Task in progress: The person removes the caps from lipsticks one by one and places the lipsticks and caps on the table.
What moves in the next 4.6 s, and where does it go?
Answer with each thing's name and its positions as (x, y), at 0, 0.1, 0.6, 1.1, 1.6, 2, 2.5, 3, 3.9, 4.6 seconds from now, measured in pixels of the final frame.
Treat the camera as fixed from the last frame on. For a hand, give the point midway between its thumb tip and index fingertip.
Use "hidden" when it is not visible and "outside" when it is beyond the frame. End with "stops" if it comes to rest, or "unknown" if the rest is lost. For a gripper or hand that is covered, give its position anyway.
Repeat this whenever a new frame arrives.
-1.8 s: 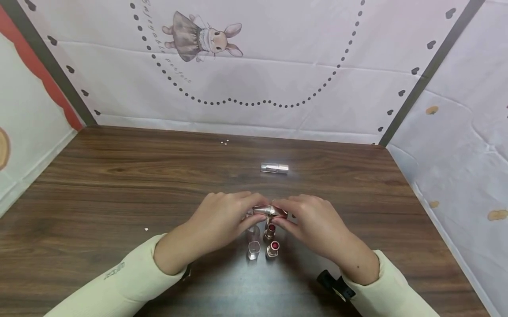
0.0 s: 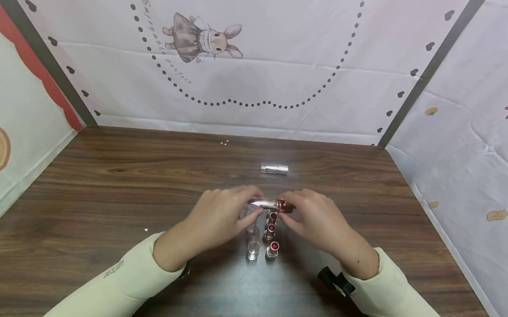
red and gold lipstick: (278, 205) (279, 204) (281, 197) (280, 190) (276, 193) (278, 195) stops
clear lipstick cap: (256, 203) (253, 203) (251, 198) (251, 189) (248, 184) (251, 187) (249, 195) stops
left hand: (252, 204) (250, 203) (245, 198) (242, 189) (237, 187) (241, 189) (238, 195) (238, 196) (235, 201) (231, 202)
right hand: (268, 210) (268, 209) (270, 201) (270, 194) (266, 196) (266, 202) (265, 204) (266, 204) (268, 171) (267, 173)

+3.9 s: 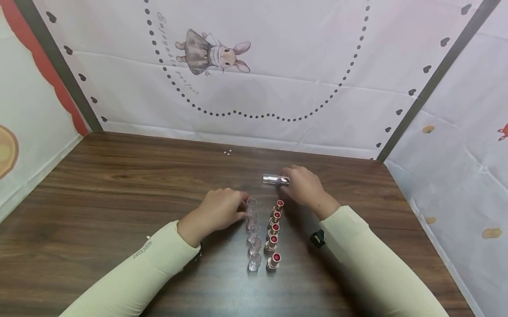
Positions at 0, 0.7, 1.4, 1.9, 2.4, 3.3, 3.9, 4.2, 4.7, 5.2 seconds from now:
red and gold lipstick: (281, 180) (278, 181) (293, 184) (282, 201) (278, 214) stops
clear lipstick cap: (271, 179) (270, 178) (282, 179) (268, 197) (264, 214) stops
left hand: (238, 209) (235, 211) (232, 191) (254, 198) (257, 212) stops
right hand: (271, 181) (270, 182) (282, 186) (273, 202) (265, 214) stops

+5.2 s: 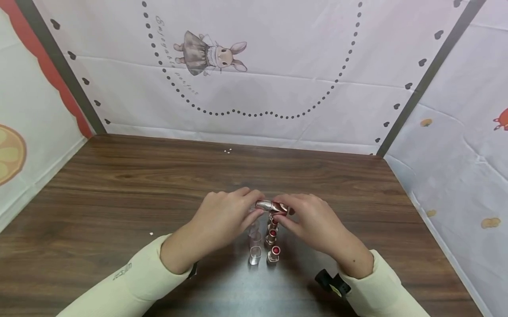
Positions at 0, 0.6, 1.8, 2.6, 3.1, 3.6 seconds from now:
red and gold lipstick: (276, 207) (277, 206) (279, 203) (282, 199) (287, 193) (291, 192)
clear lipstick cap: (263, 204) (264, 204) (260, 202) (257, 198) (253, 197) (251, 195)
left hand: (253, 206) (253, 206) (252, 201) (248, 198) (246, 197) (245, 195)
right hand: (262, 211) (264, 210) (269, 206) (272, 203) (276, 198) (281, 197)

